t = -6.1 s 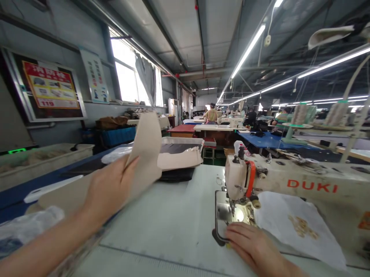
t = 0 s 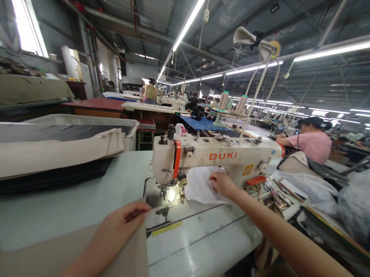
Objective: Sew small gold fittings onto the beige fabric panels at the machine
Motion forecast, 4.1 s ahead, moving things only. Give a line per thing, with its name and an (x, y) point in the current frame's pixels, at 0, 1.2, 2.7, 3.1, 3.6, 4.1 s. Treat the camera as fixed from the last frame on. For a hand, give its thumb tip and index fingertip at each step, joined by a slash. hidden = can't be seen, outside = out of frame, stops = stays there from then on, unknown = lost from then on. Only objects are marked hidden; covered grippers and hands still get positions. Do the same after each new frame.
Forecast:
small beige fabric tab: (148, 210) (150, 217) (148, 212) (150, 213) (146, 216) (144, 219)
small gold ring fitting: (212, 182) (156, 214) (152, 210) (152, 213) (149, 218) (146, 223)
left hand: (149, 214)/(150, 212) (152, 220)/(149, 224) (150, 215)/(148, 217) (154, 213)/(150, 217) (153, 214)/(147, 223) (151, 215)/(146, 216)
right hand: (209, 182)/(209, 185) (153, 219)/(158, 216) (155, 213)/(151, 212) (157, 214)/(152, 218) (154, 218)/(143, 222) (144, 224)/(151, 219)

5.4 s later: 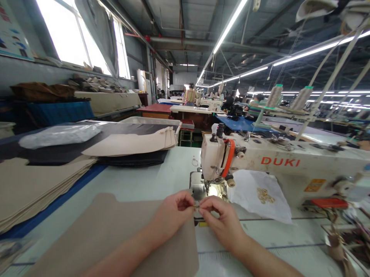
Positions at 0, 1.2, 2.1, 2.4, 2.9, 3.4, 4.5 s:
beige fabric panel: (121, 239) (121, 239) (122, 248) (129, 247) (136, 246) (137, 245) (146, 236)
small beige fabric tab: (195, 206) (197, 205) (202, 203) stops
left hand: (193, 210)/(193, 210) (196, 205)/(196, 203) (181, 208)/(183, 194) (185, 222)/(189, 203) (196, 207)/(200, 209) stops
right hand: (202, 210)/(201, 215) (201, 206)/(202, 208) (206, 205)/(205, 209) (204, 204)/(206, 207) (204, 205)/(205, 207) (205, 204)/(205, 208) (209, 238)/(204, 234)

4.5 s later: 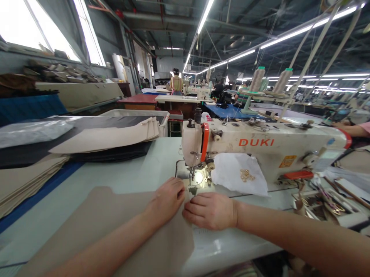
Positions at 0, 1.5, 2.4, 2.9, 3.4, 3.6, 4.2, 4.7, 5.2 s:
beige fabric panel: (116, 225) (119, 220) (125, 214) (137, 201) (137, 201) (136, 202) (135, 209) (134, 205) (138, 200)
small beige fabric tab: (187, 189) (188, 187) (190, 183) (193, 176) stops
left hand: (181, 191)/(183, 197) (185, 188)/(185, 195) (187, 187)/(195, 188) (190, 180)/(196, 181) (191, 179)/(196, 180) (191, 179)/(195, 180) (190, 181)/(194, 180) (190, 181)/(193, 182) (191, 180)/(194, 178)
right hand: (191, 218)/(187, 216) (187, 209)/(185, 210) (192, 200)/(192, 200) (195, 191)/(193, 190) (195, 189)/(194, 190) (195, 191)/(194, 190) (196, 196)/(193, 196) (195, 195)/(193, 196) (194, 193)/(193, 193)

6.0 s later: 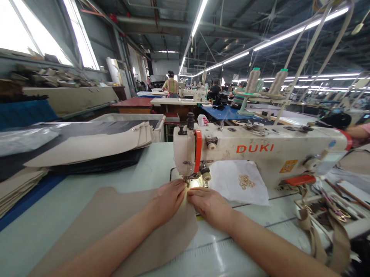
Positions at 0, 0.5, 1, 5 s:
beige fabric panel: (121, 223) (82, 271) outside (98, 144)
beige fabric panel: (13, 187) (13, 187) (13, 187) outside
left hand: (185, 190)/(189, 189) (167, 229)/(176, 203) outside outside
right hand: (189, 203)/(186, 206) (180, 228)/(176, 231) (180, 234)/(170, 233) outside/(121, 243)

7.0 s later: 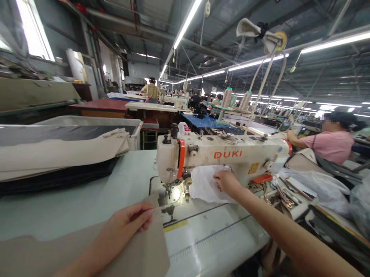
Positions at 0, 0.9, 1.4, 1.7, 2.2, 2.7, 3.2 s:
small beige fabric tab: (153, 209) (152, 209) (153, 210) (155, 214) (150, 214) (148, 218) (148, 226)
small gold ring fitting: (215, 178) (158, 205) (157, 206) (157, 210) (153, 213) (154, 217) (148, 230)
left hand: (154, 211)/(155, 214) (146, 215)/(149, 221) (147, 216)/(150, 222) (153, 218)/(156, 223) (154, 213)/(149, 217) (157, 216)/(152, 217) (149, 229)/(148, 227)
right hand: (212, 180)/(212, 181) (156, 208)/(160, 203) (157, 210)/(159, 204) (158, 210)/(156, 212) (151, 216)/(155, 213) (153, 217)/(158, 215) (147, 232)/(153, 222)

